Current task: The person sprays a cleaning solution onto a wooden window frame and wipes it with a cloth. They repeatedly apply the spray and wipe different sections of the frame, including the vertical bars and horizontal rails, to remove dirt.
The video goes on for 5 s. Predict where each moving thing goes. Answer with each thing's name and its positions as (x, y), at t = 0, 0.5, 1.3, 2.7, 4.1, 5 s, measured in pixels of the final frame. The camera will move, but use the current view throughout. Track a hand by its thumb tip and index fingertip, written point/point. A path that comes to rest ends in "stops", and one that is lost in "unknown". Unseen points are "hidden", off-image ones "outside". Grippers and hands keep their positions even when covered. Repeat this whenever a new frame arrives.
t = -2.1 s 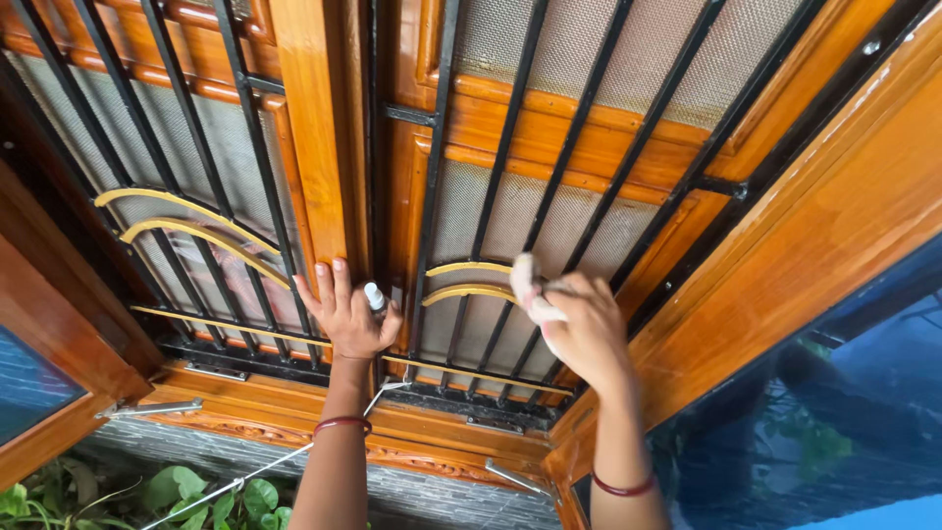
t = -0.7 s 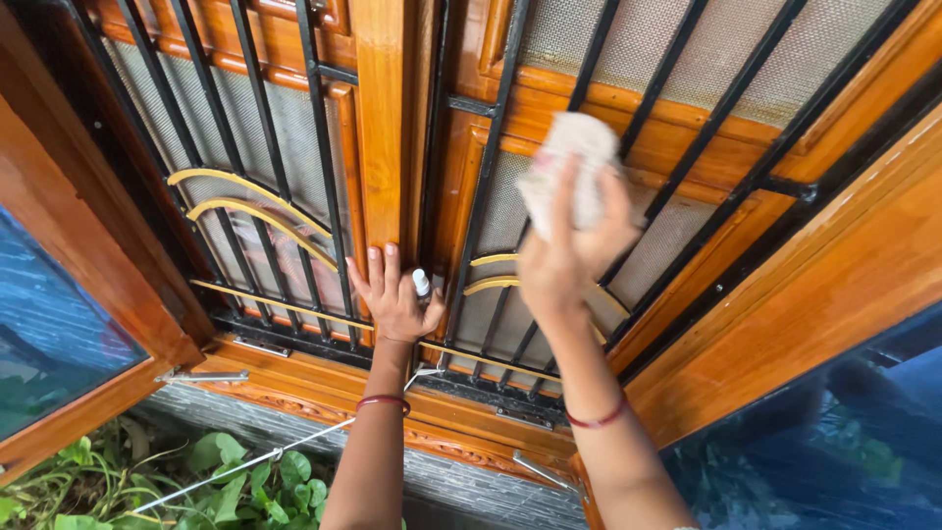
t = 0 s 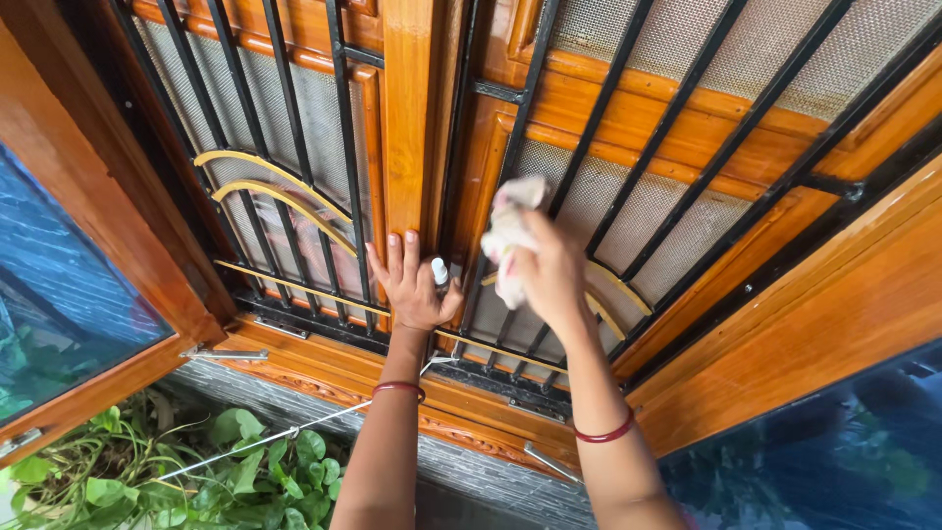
stained white cleaning cloth: (512, 236) (420, 104) (439, 262) (501, 359) (753, 269) (588, 360)
small clear spray bottle with white nozzle: (440, 277) (436, 281) (388, 289) (444, 254) (442, 258) (554, 419)
left hand: (453, 275)/(432, 263) (452, 278)/(426, 269) (398, 275)/(365, 212) (462, 249)/(448, 204) (461, 254)/(448, 208) (564, 398)/(571, 374)
right hand: (520, 239)/(512, 210) (447, 151)/(432, 103) (410, 276)/(415, 255) (500, 380)/(489, 362) (715, 298)/(787, 265) (614, 360)/(607, 339)

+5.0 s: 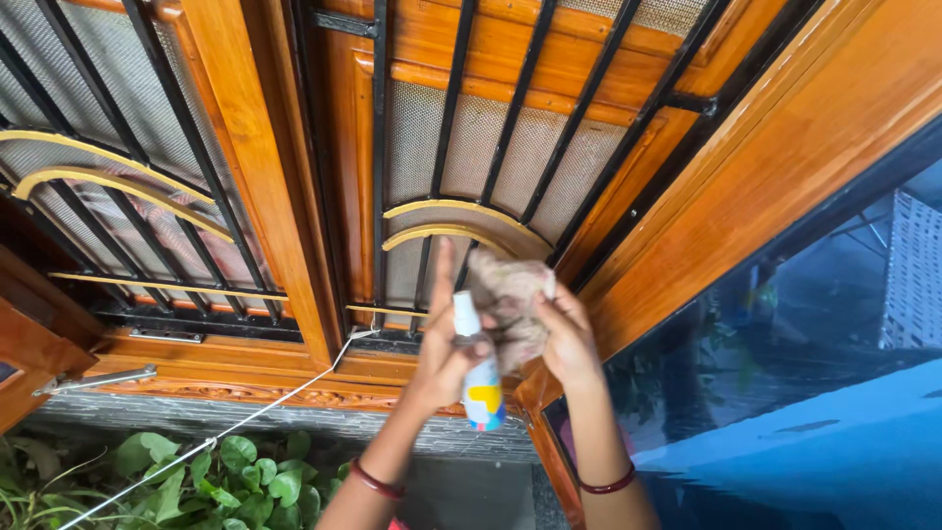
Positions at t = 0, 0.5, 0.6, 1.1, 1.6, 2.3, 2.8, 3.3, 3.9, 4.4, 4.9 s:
stained white cleaning cloth: (511, 303) (528, 288) (533, 308) outside (740, 76) (632, 225) (632, 230) (637, 268) (591, 307) (542, 377) (584, 302)
small clear spray bottle with white nozzle: (478, 368) (530, 330) (569, 322) (655, 348) (659, 343) (678, 346) (710, 351) (695, 351) (657, 328) (653, 331) (626, 341)
left hand: (484, 346)/(489, 320) (519, 307)/(520, 284) (516, 285)/(527, 258) (831, 6)/outside (767, 111)/(845, 69) (625, 266)/(670, 245) (610, 257)/(637, 224) (655, 245)/(708, 206) (581, 330)/(620, 296) (543, 361)/(572, 338) (582, 320)/(598, 301)
right hand: (535, 298)/(526, 279) (533, 370)/(550, 308) (566, 359)/(576, 307) (647, 377)/(654, 333) (655, 372)/(659, 327) (671, 372)/(680, 328) (705, 381)/(710, 333) (690, 385)/(694, 335) (649, 360)/(660, 316) (644, 370)/(657, 319) (619, 382)/(630, 321)

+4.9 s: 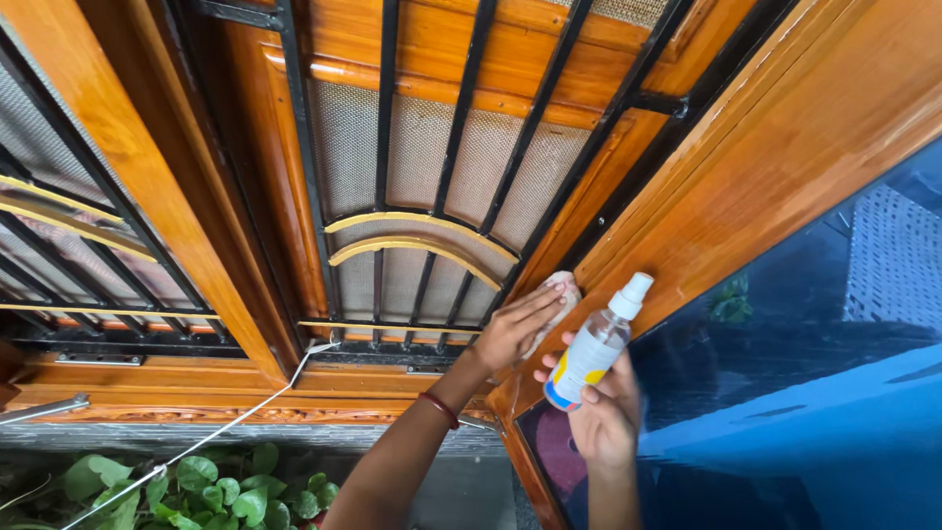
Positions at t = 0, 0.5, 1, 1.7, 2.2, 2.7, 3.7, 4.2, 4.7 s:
stained white cleaning cloth: (551, 302) (524, 328) (516, 346) (487, 369) (448, 377) (280, 350) (210, 292) (208, 293) (215, 293)
small clear spray bottle with white nozzle: (593, 346) (611, 351) (611, 353) (604, 358) (538, 367) (427, 389) (424, 349) (435, 376) (464, 374)
left hand: (548, 320)/(564, 300) (519, 352)/(538, 335) (514, 364)/(526, 349) (494, 391)/(504, 372) (444, 384)/(444, 362) (278, 379)/(257, 364) (241, 270)/(201, 288) (225, 272)/(196, 287) (226, 276)/(199, 289)
right hand: (587, 392)/(598, 323) (605, 392)/(614, 328) (605, 393)/(617, 329) (595, 397)/(614, 332) (538, 399)/(536, 342) (423, 390)/(417, 356) (408, 355)/(409, 315) (417, 379)/(427, 349) (448, 372)/(461, 346)

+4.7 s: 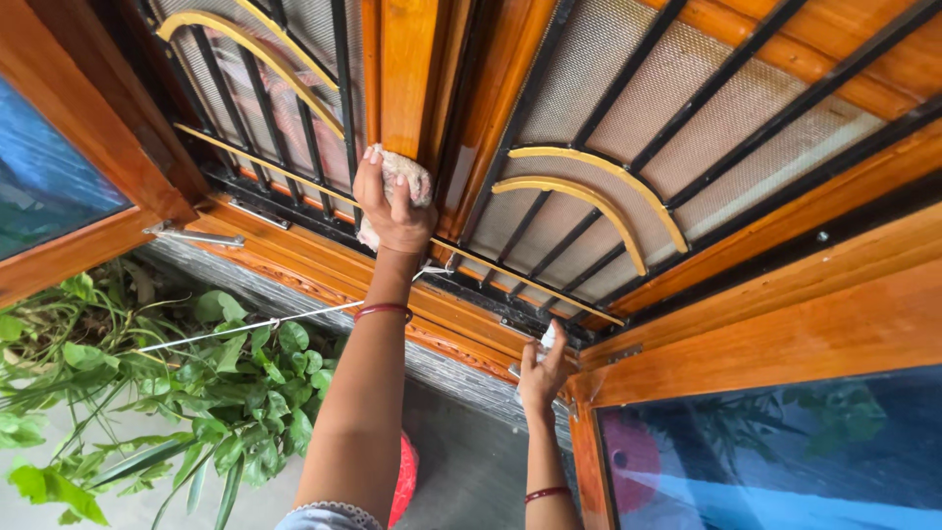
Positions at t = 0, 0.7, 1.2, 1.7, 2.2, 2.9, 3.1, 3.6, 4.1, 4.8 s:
stained white cleaning cloth: (403, 185) (398, 181) (379, 258) (389, 345) (394, 327) (466, 332) (448, 323) (488, 296) (465, 275) (504, 287)
small clear spray bottle with white nozzle: (546, 347) (549, 370) (554, 383) (506, 353) (488, 346) (450, 338) (428, 330) (366, 281) (349, 213) (348, 215)
left hand: (409, 175)/(401, 176) (417, 172)/(399, 172) (402, 263)/(360, 246) (403, 351)/(374, 338) (408, 329)/(374, 327) (457, 348)/(455, 325) (426, 328)/(432, 313) (384, 277)/(359, 270) (366, 196)/(327, 206) (362, 200)/(329, 208)
right hand: (532, 340)/(553, 321) (541, 355)/(575, 354) (551, 368)/(583, 364) (495, 348)/(513, 326) (474, 342)/(490, 319) (461, 336)/(483, 301) (456, 335)/(472, 299) (491, 304)/(502, 282) (469, 288)/(466, 275) (498, 309)/(504, 277)

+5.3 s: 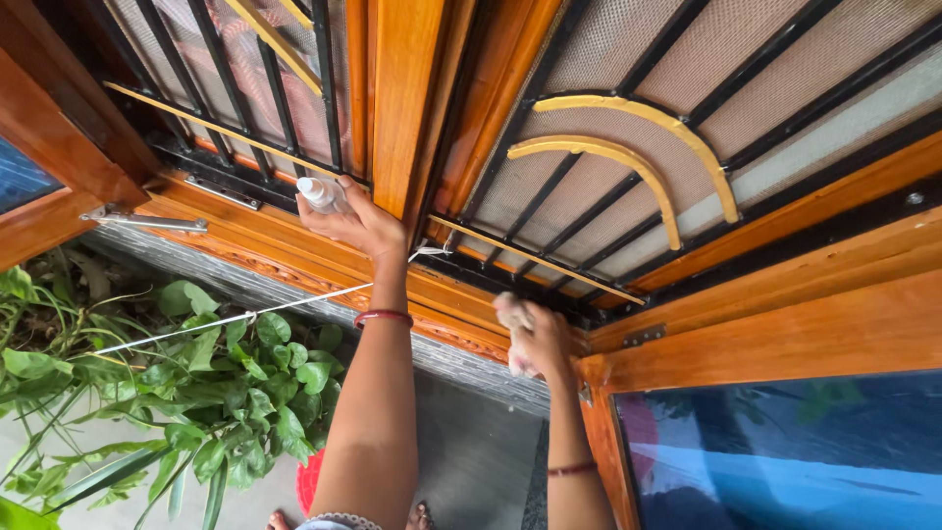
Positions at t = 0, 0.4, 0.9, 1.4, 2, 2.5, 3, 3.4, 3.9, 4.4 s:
stained white cleaning cloth: (515, 327) (537, 297) (574, 318) (566, 316) (570, 334) (444, 283) (452, 294) (495, 307) (557, 342) (532, 327)
right hand: (520, 321)/(520, 297) (528, 316)/(531, 280) (564, 339)/(577, 308) (565, 325)/(566, 306) (568, 327)/(577, 309) (429, 295)/(423, 267) (450, 303)/(441, 274) (491, 322)/(497, 302) (556, 343)/(585, 332) (524, 323)/(520, 301)

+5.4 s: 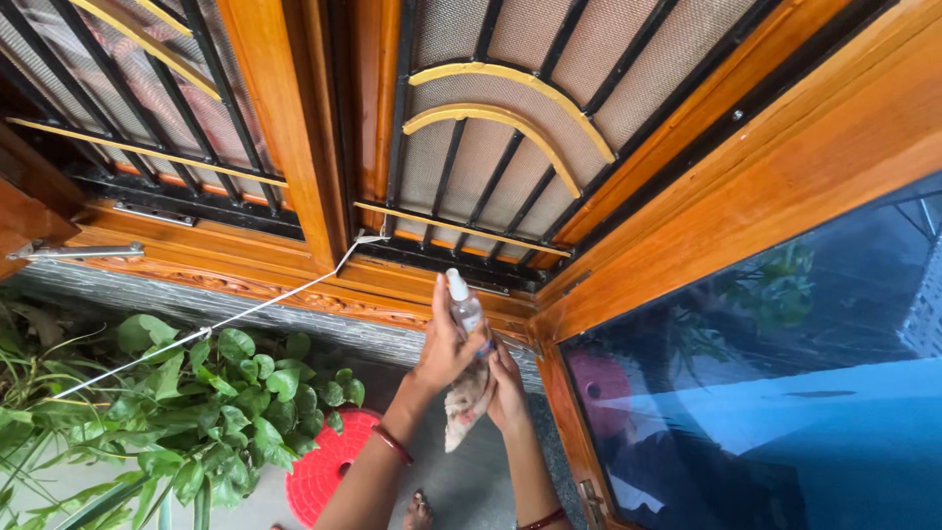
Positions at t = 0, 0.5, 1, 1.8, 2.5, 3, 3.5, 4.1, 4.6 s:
stained white cleaning cloth: (468, 397) (474, 400) (489, 391) (510, 392) (517, 381) (495, 331) (489, 301) (482, 299) (428, 274)
small clear spray bottle with white nozzle: (467, 311) (480, 321) (500, 289) (502, 293) (404, 294) (311, 295) (217, 196) (212, 190) (210, 190)
left hand: (485, 327)/(436, 276) (500, 339)/(468, 281) (509, 309)/(504, 254) (518, 314)/(527, 275) (442, 333)/(448, 291) (337, 288)/(282, 274) (228, 185)/(183, 183) (224, 180)/(191, 180) (222, 179)/(188, 180)
right hand: (495, 353)/(484, 328) (484, 364)/(497, 333) (504, 378)/(510, 358) (535, 380)/(533, 363) (542, 370)/(547, 349) (509, 326)/(529, 304) (493, 278)/(533, 281) (483, 276)/(503, 274) (407, 278)/(408, 258)

